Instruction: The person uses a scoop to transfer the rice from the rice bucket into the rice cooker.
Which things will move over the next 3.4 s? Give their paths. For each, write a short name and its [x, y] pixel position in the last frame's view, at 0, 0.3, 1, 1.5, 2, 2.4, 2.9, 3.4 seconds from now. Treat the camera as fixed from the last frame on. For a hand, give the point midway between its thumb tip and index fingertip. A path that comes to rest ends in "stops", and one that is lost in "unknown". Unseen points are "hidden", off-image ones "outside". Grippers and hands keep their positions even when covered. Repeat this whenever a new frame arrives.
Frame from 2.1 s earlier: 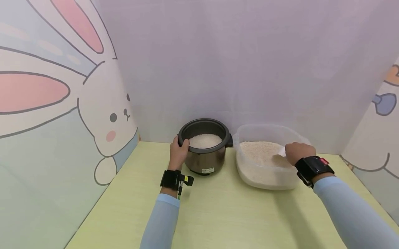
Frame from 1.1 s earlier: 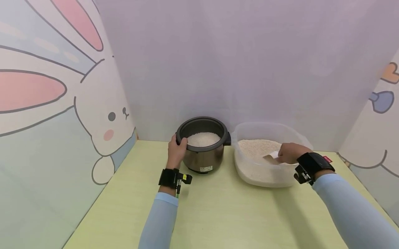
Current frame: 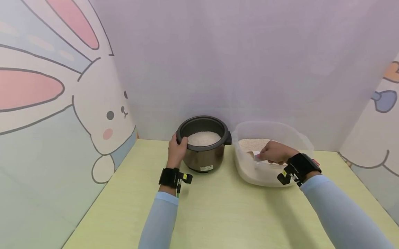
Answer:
white plastic rice scoop: [255, 156] [254, 155] [252, 153] [251, 150] [256, 139] [259, 130] [256, 120] hidden
right hand: [264, 161] [261, 159] [261, 154] [264, 150] [269, 142] [272, 136] [267, 127] unknown

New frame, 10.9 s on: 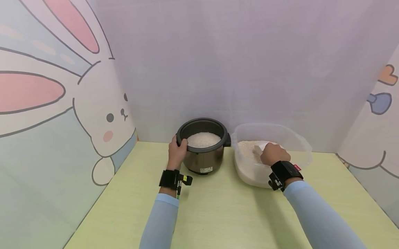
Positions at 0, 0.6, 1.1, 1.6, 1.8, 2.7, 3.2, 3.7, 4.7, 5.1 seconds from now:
white plastic rice scoop: [260, 149] [256, 154] [255, 155] [253, 155] [253, 155] [252, 155] [251, 153] [250, 151] [259, 138] [259, 134]
right hand: [267, 157] [264, 157] [264, 157] [262, 159] [262, 158] [260, 158] [257, 156] [258, 151] [269, 141] [270, 138]

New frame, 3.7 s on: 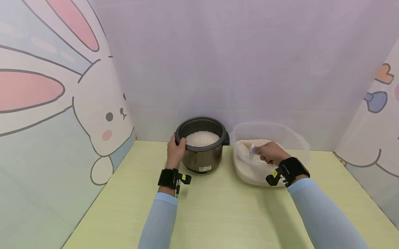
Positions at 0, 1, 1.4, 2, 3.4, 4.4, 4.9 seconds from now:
white plastic rice scoop: [249, 150] [257, 136] [258, 133] [252, 120] [225, 120] [219, 121] [215, 121]
right hand: [256, 150] [267, 139] [268, 136] [259, 126] [231, 126] [223, 130] [221, 130]

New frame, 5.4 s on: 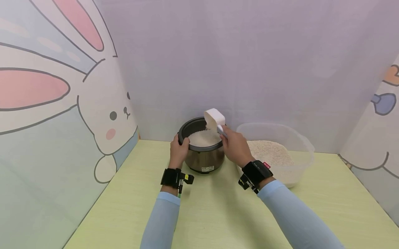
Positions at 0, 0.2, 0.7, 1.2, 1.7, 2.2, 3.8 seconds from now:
white plastic rice scoop: [216, 121] [215, 122] [215, 124] [231, 119] [256, 122] [272, 135] [279, 160]
right hand: [223, 131] [223, 132] [224, 134] [238, 130] [263, 135] [280, 147] [288, 159]

